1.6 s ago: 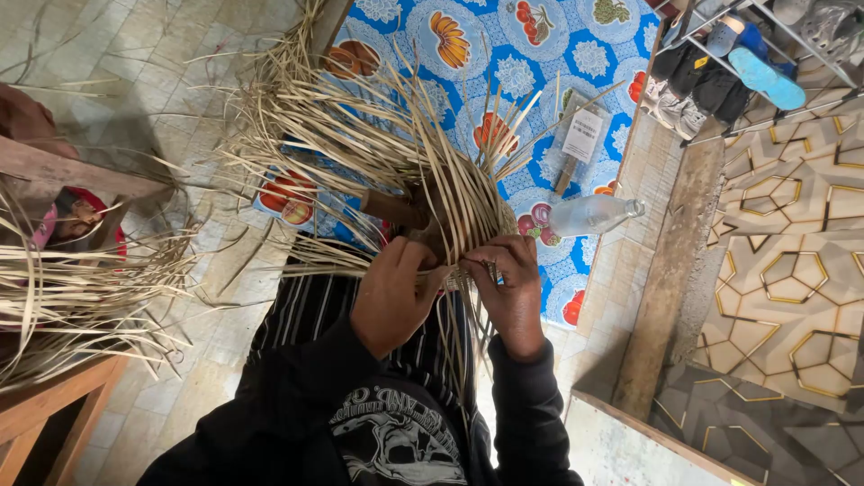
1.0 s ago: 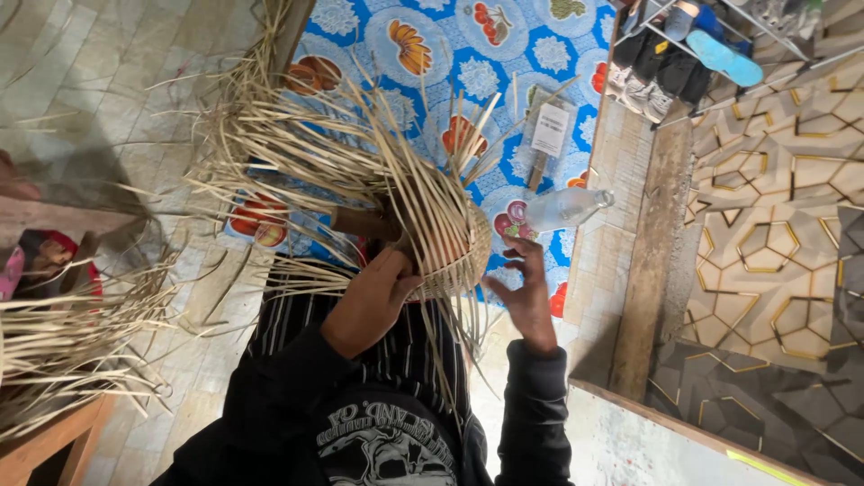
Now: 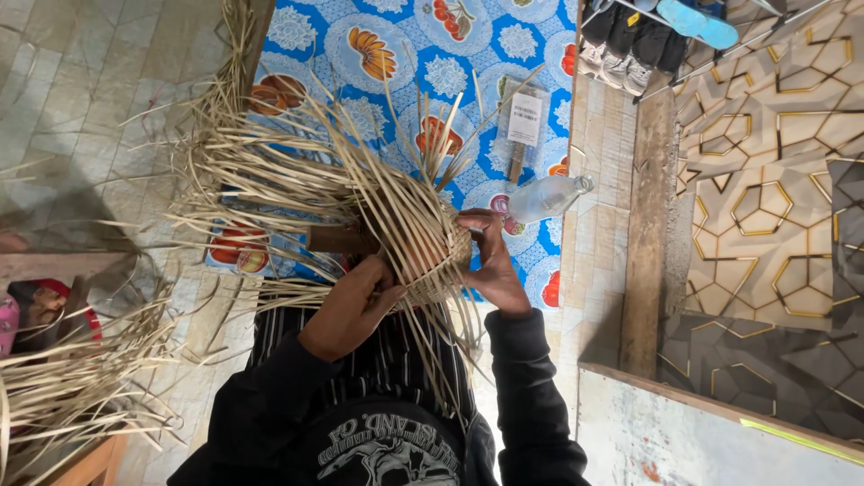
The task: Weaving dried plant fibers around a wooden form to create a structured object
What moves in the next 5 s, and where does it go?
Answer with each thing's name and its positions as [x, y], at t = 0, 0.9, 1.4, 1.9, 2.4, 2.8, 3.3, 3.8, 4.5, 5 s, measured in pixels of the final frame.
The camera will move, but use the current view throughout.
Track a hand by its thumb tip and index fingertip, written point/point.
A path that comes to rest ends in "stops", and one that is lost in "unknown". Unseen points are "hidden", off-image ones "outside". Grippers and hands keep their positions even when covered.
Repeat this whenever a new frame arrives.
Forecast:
left hand: [398, 286]/[392, 291] [397, 281]/[403, 281] [400, 283]/[396, 258] [402, 280]/[399, 268] [404, 282]/[410, 261] [420, 276]/[411, 263] [418, 278]/[398, 227] [421, 274]/[419, 263] [419, 269]/[403, 210] [430, 271]/[402, 202]
right hand: [444, 268]/[457, 217] [408, 288]/[402, 279] [416, 291]/[410, 286] [420, 301]/[413, 290] [426, 275]/[428, 268] [432, 308]/[432, 292] [442, 303]/[420, 272] [439, 286]/[433, 270] [438, 263]/[434, 257] [435, 262]/[444, 255]

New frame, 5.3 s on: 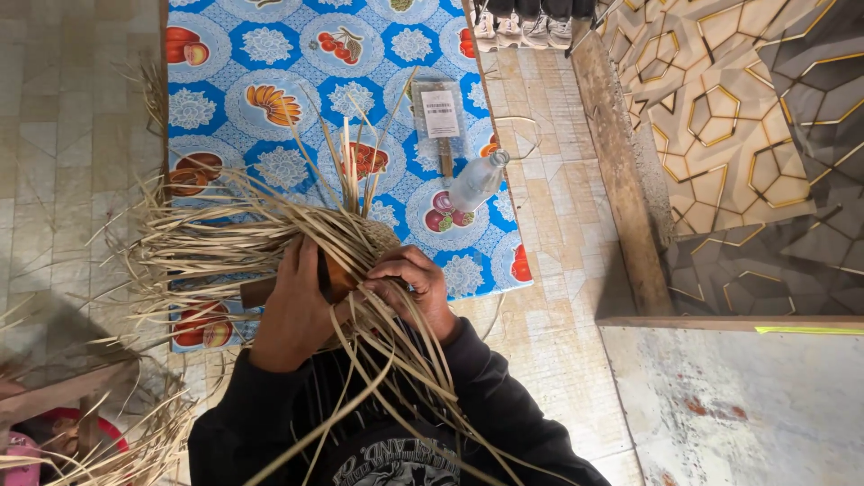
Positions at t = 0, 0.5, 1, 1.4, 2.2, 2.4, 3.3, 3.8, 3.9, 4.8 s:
left hand: [373, 288]/[313, 226] [371, 296]/[358, 289] [361, 290]/[329, 251] [373, 282]/[311, 231] [366, 276]/[357, 274] [373, 279]/[338, 249] [377, 273]/[334, 243] [372, 269]/[342, 239] [371, 268]/[345, 243] [378, 278]/[354, 247]
right hand: [364, 283]/[370, 275] [367, 289]/[366, 283] [384, 291]/[373, 287] [380, 276]/[380, 275] [391, 298]/[383, 292] [393, 291]/[387, 287] [348, 249]/[355, 240] [385, 261]/[383, 260] [396, 275]/[395, 275] [366, 268]/[369, 247]

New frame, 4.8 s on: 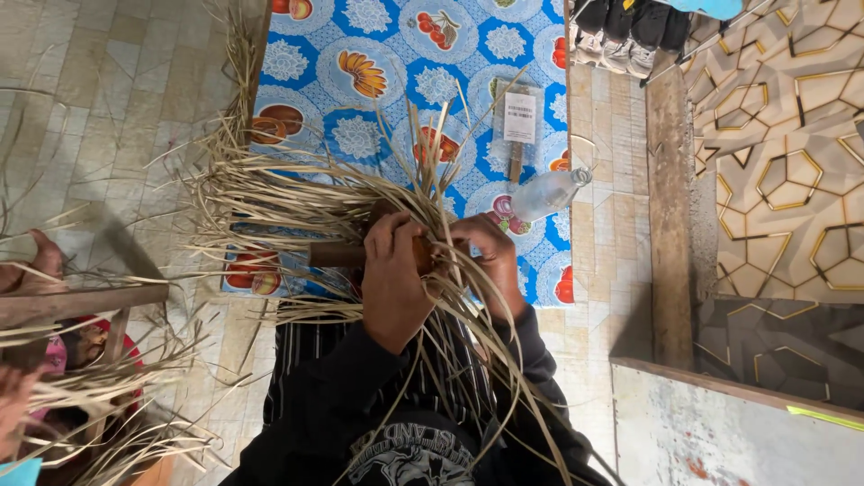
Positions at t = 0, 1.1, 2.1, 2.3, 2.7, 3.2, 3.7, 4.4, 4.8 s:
left hand: [439, 267]/[425, 232] [439, 265]/[425, 233] [435, 241]/[434, 225] [427, 227]/[417, 226] [337, 158]/[340, 171] [413, 277]/[379, 261] [412, 286]/[388, 272] [404, 288]/[392, 296] [410, 281]/[393, 289]
right hand: [435, 255]/[440, 234] [441, 235]/[444, 229] [435, 289]/[443, 287] [485, 318]/[477, 315] [517, 352]/[543, 335] [511, 286]/[516, 273] [443, 261]/[440, 258] [442, 246]/[450, 252] [374, 353]/[376, 344]

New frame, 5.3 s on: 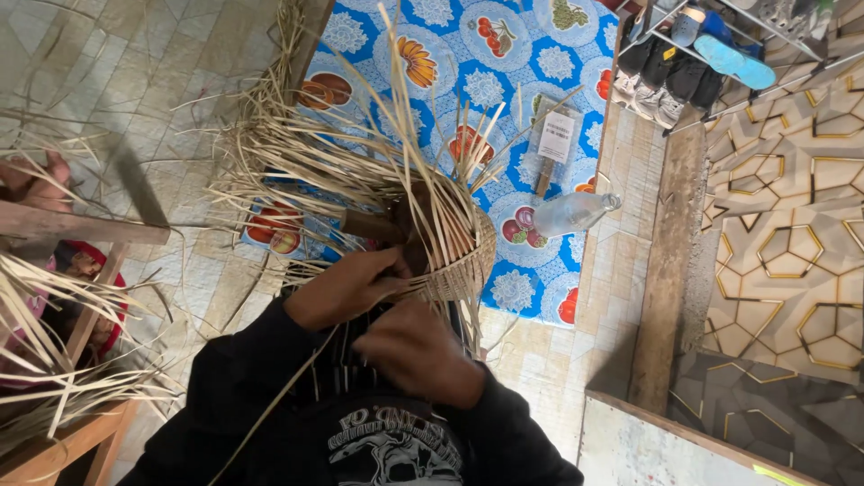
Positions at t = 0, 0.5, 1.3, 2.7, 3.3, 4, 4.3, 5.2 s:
left hand: [407, 282]/[404, 280] [283, 274]/[303, 254] [424, 272]/[413, 278] [424, 279]/[415, 287] [418, 270]/[411, 277] stops
right hand: [378, 353]/[361, 342] [440, 262]/[446, 256] [500, 251]/[506, 245] [488, 220]/[486, 214] [505, 249]/[496, 221] [484, 280]/[479, 266] [477, 270]/[471, 261] [488, 278]/[480, 259]

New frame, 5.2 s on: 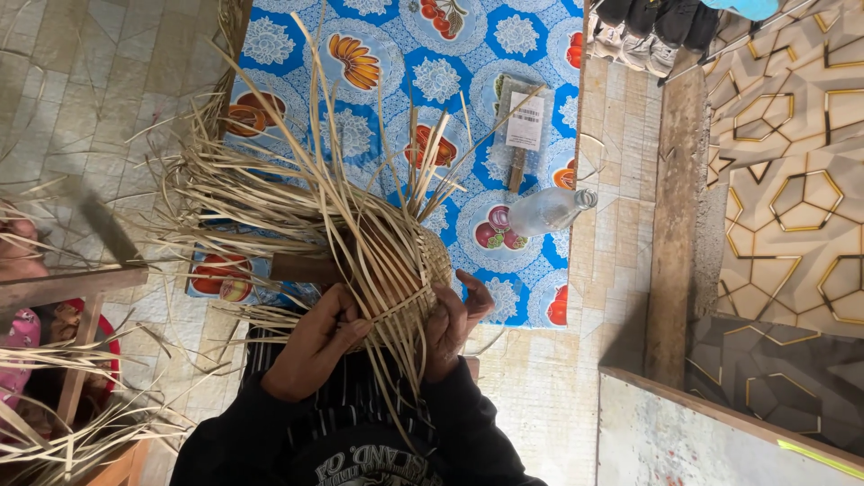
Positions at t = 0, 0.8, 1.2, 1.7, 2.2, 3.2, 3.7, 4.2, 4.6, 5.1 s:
right hand: [446, 311]/[437, 287] [449, 308]/[452, 269] [447, 308]/[448, 280] [447, 307]/[443, 281] [450, 300]/[446, 275] [448, 299]/[437, 281] [450, 302]/[449, 272] [450, 299]/[450, 268] [450, 299]/[451, 268] [451, 297]/[440, 273]

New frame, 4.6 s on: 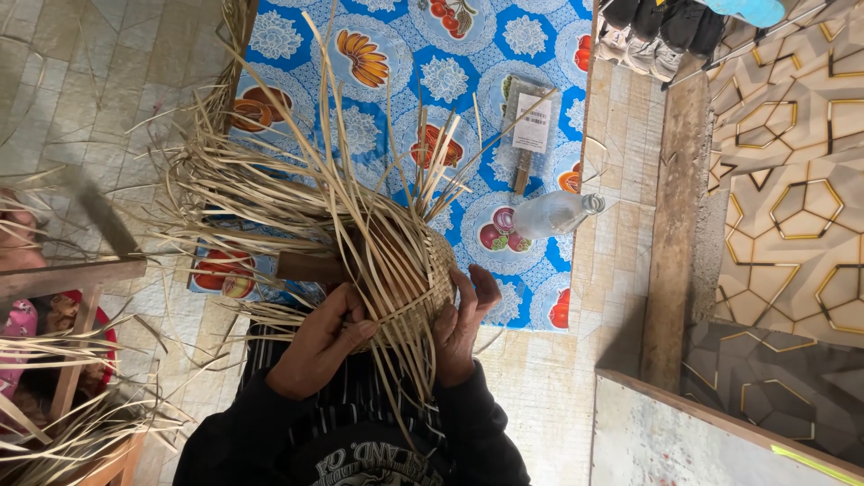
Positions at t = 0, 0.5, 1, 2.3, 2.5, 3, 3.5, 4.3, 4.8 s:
woven straw piece on wooden form: [397, 273] [396, 271] [391, 275] [373, 284] [373, 285] [377, 288] stops
left hand: [371, 321]/[358, 330] [370, 320]/[363, 328] [369, 319]/[362, 285] [358, 321]/[363, 301] [355, 324]/[368, 318] [367, 322]/[362, 292] [372, 321]/[378, 310] [375, 319]/[384, 301] [383, 319]/[379, 299]
right hand: [453, 305]/[455, 273] [454, 303]/[443, 279] [418, 341]/[448, 271] [380, 342]/[371, 320] [369, 336]/[370, 323] [374, 352]/[366, 348] [381, 331]/[383, 320] [391, 323]/[390, 304] [395, 350]/[393, 341]

